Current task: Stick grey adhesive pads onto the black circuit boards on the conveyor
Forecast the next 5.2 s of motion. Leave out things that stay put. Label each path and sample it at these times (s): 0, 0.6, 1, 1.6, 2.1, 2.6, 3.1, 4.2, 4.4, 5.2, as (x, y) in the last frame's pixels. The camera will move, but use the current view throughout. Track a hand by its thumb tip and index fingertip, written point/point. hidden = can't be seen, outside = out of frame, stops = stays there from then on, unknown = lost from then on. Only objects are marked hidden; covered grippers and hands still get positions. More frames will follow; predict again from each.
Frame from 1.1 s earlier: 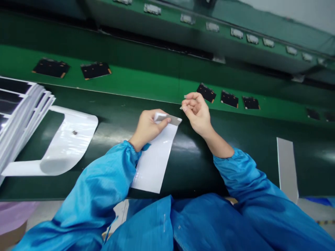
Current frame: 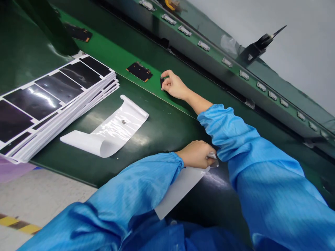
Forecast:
white backing sheet with grey adhesive pads: (182, 183) (183, 183) (182, 182) (182, 182) (182, 183) (182, 183) (182, 182) (192, 168) stops
left hand: (211, 161)/(212, 163) (210, 160)/(212, 163) (210, 159)/(211, 162) (211, 160)/(211, 162) (211, 161)/(212, 164) (211, 161)/(213, 163) (210, 160)/(213, 163) (213, 143)/(203, 142) stops
right hand: (163, 89)/(162, 79) (169, 94)/(169, 85) (176, 97)/(174, 88) (180, 100)/(185, 89) (159, 87)/(162, 88) (164, 91)/(165, 91) (171, 95)/(169, 96) (215, 144)/(216, 146) (216, 144)/(215, 147) (217, 143)/(218, 140)

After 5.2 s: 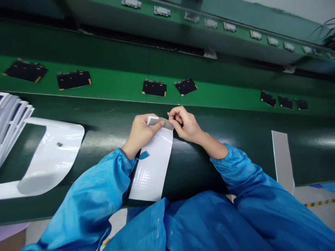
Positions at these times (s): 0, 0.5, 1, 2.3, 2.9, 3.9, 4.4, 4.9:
white backing sheet with grey adhesive pads: (153, 158) (151, 165) hidden (155, 169) (155, 170) (155, 170) (156, 169) (149, 167)
left hand: (166, 124)/(159, 126) (169, 129)/(166, 132) unknown
right hand: (172, 121)/(171, 118) (167, 107)/(174, 100) (91, 89)/(81, 77) (116, 94)/(106, 86) (78, 83)/(85, 80) (97, 88)/(98, 83) (111, 87)/(108, 85) (118, 84)/(128, 78)

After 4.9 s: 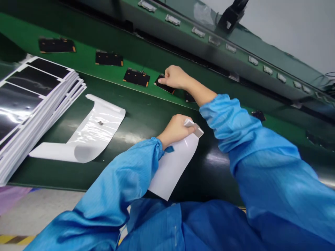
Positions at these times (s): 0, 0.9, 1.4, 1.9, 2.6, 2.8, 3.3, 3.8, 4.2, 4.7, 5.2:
white backing sheet with grey adhesive pads: (174, 160) (178, 149) (176, 149) (174, 153) (172, 155) stops
left hand: (197, 128)/(191, 131) (189, 118)/(181, 121) (189, 119)/(183, 121) (189, 121)/(184, 124) (188, 124)/(184, 126) stops
right hand: (157, 83)/(167, 80) (195, 112)/(194, 118) (192, 117)/(190, 113) (189, 100)/(191, 93) (167, 94)/(163, 86) (169, 95)/(165, 87) (172, 97)/(171, 90) (169, 83)/(171, 81) (167, 88)/(167, 90) (175, 91)/(173, 92) (181, 96)/(180, 94)

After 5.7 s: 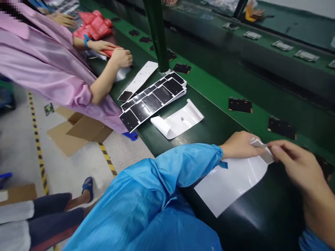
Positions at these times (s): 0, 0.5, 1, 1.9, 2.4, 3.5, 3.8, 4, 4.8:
white backing sheet with grey adhesive pads: (234, 178) (228, 176) (230, 173) (231, 175) (224, 173) (225, 174) (225, 173) (225, 173) (222, 177)
left hand: (266, 152)/(263, 152) (267, 151)/(261, 152) (270, 153)/(258, 152) (267, 155)/(256, 154) (263, 154)/(255, 154) (263, 154)/(256, 154) (263, 154)/(256, 154) (263, 154)/(256, 154) (258, 156)/(259, 160)
right hand: (274, 144)/(268, 147) (268, 151)/(266, 153) (270, 152)/(269, 155) (273, 151)/(266, 145) (268, 127)/(268, 119) (283, 134)/(279, 124) (287, 138)/(282, 127) (287, 138)/(299, 126) (222, 102)/(221, 103)

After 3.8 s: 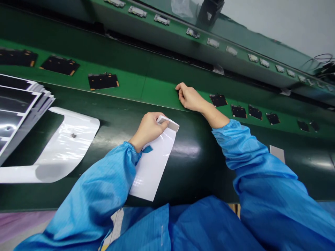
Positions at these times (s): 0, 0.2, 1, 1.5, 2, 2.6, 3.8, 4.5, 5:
white backing sheet with grey adhesive pads: (154, 160) (154, 159) (156, 163) (156, 163) (155, 163) (156, 163) (159, 203) (147, 177) (148, 169)
left hand: (168, 123)/(167, 125) (169, 123)/(167, 125) (168, 126)/(171, 128) (168, 127)/(170, 129) (168, 127)/(169, 129) (169, 126)/(168, 128) (171, 162)/(163, 158) (166, 141)/(157, 143) (168, 134)/(161, 136)
right hand: (181, 98)/(175, 91) (182, 98)/(183, 86) (115, 92)/(114, 94) (127, 95)/(124, 97) (136, 98)/(134, 100) (154, 96)/(161, 99) (176, 158)/(173, 152) (176, 142)/(174, 142) (180, 132)/(180, 135)

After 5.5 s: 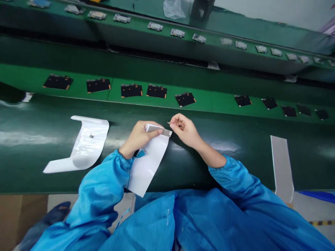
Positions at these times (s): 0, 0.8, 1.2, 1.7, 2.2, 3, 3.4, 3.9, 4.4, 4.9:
left hand: (165, 132)/(163, 129) (167, 131)/(163, 132) (166, 129)/(162, 130) (165, 128)/(163, 127) (166, 129)/(164, 129) (166, 130)/(163, 129) (166, 130)/(163, 129) (165, 130)/(163, 130) (160, 126)/(160, 125) (156, 122)/(155, 124)
right hand: (169, 126)/(172, 125) (164, 128)/(169, 129) (163, 127)/(167, 121) (175, 97)/(173, 92) (177, 97)/(175, 93) (188, 100)/(183, 94) (177, 100)/(177, 99) (180, 101)/(178, 104) (182, 103)/(182, 100) (165, 121)/(164, 121)

